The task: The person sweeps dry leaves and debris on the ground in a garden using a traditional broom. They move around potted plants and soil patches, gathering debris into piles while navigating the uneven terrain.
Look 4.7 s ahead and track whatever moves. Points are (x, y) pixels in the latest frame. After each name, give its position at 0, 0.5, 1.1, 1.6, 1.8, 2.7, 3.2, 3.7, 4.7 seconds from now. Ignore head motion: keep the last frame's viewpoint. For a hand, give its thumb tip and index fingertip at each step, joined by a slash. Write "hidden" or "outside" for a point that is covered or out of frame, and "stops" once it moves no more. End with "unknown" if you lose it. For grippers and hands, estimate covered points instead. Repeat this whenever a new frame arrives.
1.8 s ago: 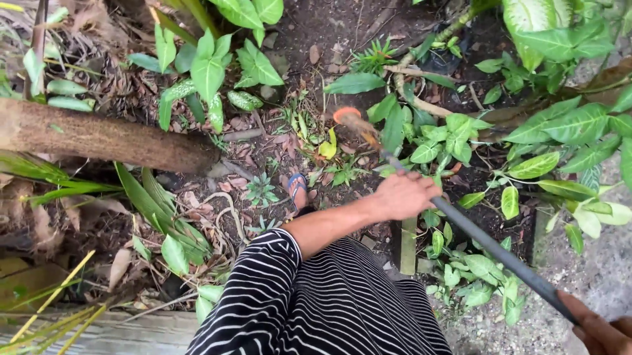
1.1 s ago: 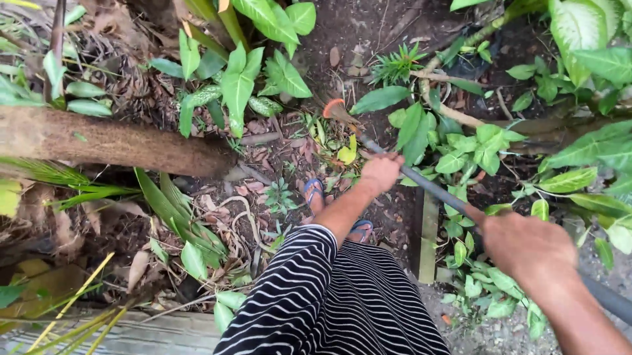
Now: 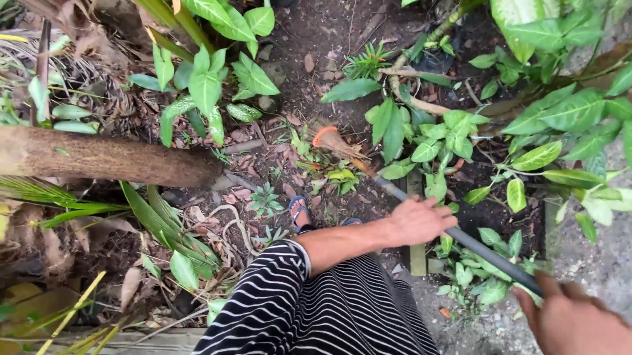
long-handled stick broom with orange band: (430, 217) (379, 184) (357, 191) (360, 193) (361, 187) (373, 180) (371, 172) (368, 182) (370, 176)
left hand: (438, 232)/(445, 230) (378, 177)/(376, 171) (355, 150)/(360, 147) (346, 138)/(350, 131) (340, 135)/(349, 130) (389, 176)/(378, 176) (372, 122)/(369, 119) (357, 118)/(361, 113) (368, 116)/(366, 113)
right hand: (514, 287)/(533, 272) (427, 266)/(436, 262) (406, 290)/(415, 289) (404, 292)/(410, 287) (410, 289)/(418, 285) (383, 227)/(391, 228) (381, 222)/(389, 221) (379, 234)/(388, 232) (380, 239)/(385, 232)

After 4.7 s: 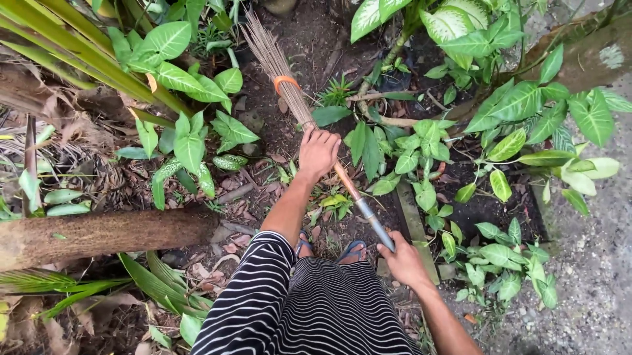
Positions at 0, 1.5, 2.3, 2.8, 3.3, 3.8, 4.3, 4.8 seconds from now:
long-handled stick broom with orange band: (355, 195) (357, 194) (355, 195) (355, 192) (367, 183) (362, 184) stops
left hand: (342, 142)/(339, 139) (310, 128)/(309, 118) (341, 126)/(329, 115) (347, 126)/(334, 117) (349, 139)/(347, 122) (343, 140)/(343, 123) (335, 134)/(334, 124) (332, 123)/(331, 125)
right hand: (377, 253)/(381, 246) (373, 249)/(375, 243) (373, 245)/(369, 248) (373, 244)/(369, 246) (383, 238)/(379, 238) (376, 238)/(373, 233) (377, 239)/(374, 233) (379, 243)/(376, 235)

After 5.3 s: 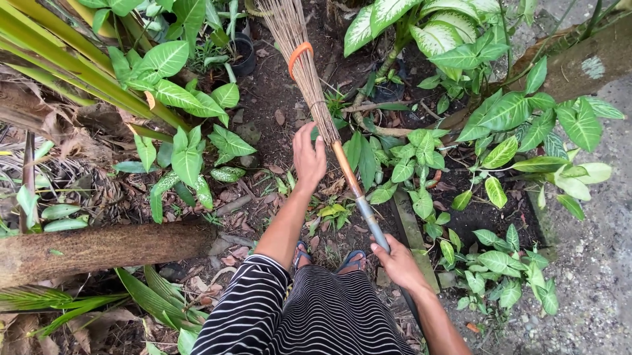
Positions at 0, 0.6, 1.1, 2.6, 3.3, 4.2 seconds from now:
left hand: (319, 136)/(316, 121) (334, 117)/(326, 108) (332, 122)/(325, 116) (328, 115)/(325, 114) (323, 131)/(319, 125) (327, 124)/(324, 124)
right hand: (374, 249)/(371, 238) (368, 247)/(365, 237) (367, 249)/(364, 237) (362, 252)/(362, 245) (373, 244)/(363, 240) (382, 253)/(369, 258)

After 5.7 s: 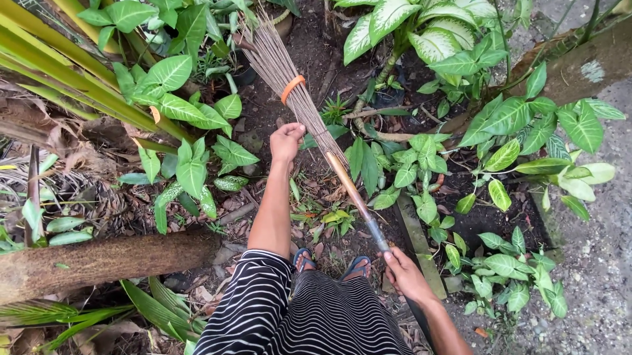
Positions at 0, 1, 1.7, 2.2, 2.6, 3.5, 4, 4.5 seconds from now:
long-handled stick broom with orange band: (359, 203) (365, 204) (368, 211) (381, 215) (377, 225) (381, 245) (379, 242) (367, 230)
left hand: (304, 127)/(302, 126) (307, 112)/(305, 111) (310, 114)/(308, 112) (291, 105)/(291, 105) (247, 53)/(219, 36) (277, 139)/(271, 135) (261, 154)/(261, 146) (228, 156)/(231, 150)
right hand: (388, 257)/(379, 257) (391, 257)/(381, 259) (396, 266)/(385, 267) (409, 279)/(405, 283) (411, 282)/(411, 289) (438, 298)/(440, 303) (404, 271)/(413, 271) (390, 249)/(402, 254)

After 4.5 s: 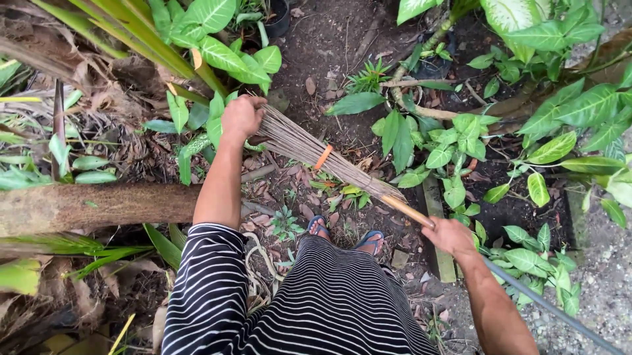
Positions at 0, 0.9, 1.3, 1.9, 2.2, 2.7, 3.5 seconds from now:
long-handled stick broom with orange band: (403, 208) (412, 197) (417, 197) (421, 194) (424, 198) (427, 206) (489, 197)
left hand: (265, 112)/(268, 106) (257, 126)/(254, 126) (253, 113)/(252, 112) (234, 111)/(232, 110) (235, 120)/(235, 120) (248, 128)/(248, 126) (223, 162)/(228, 163)
right hand: (423, 231)/(433, 237) (439, 223)/(446, 228) (439, 222)/(444, 227) (440, 218)/(445, 223) (444, 224)/(451, 230) (447, 230)/(452, 235) (502, 221)/(508, 217)

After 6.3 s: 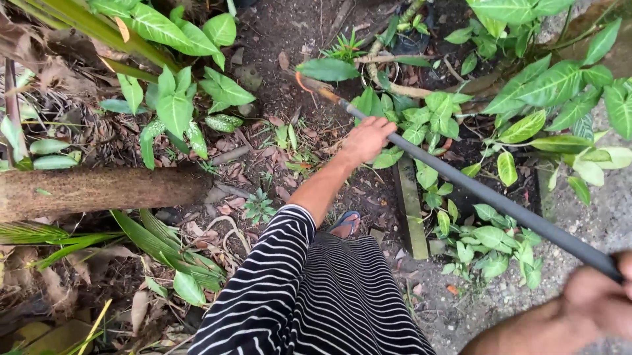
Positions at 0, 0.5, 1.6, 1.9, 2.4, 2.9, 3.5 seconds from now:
long-handled stick broom with orange band: (420, 154) (390, 161) (365, 158) (343, 179) (337, 177) (395, 190) (338, 211)
left hand: (385, 144)/(391, 136) (367, 156)/(371, 149) (344, 154)/(346, 148) (334, 181)/(335, 171) (335, 181)/(333, 177) (381, 189)/(379, 186) (320, 201)/(320, 200)

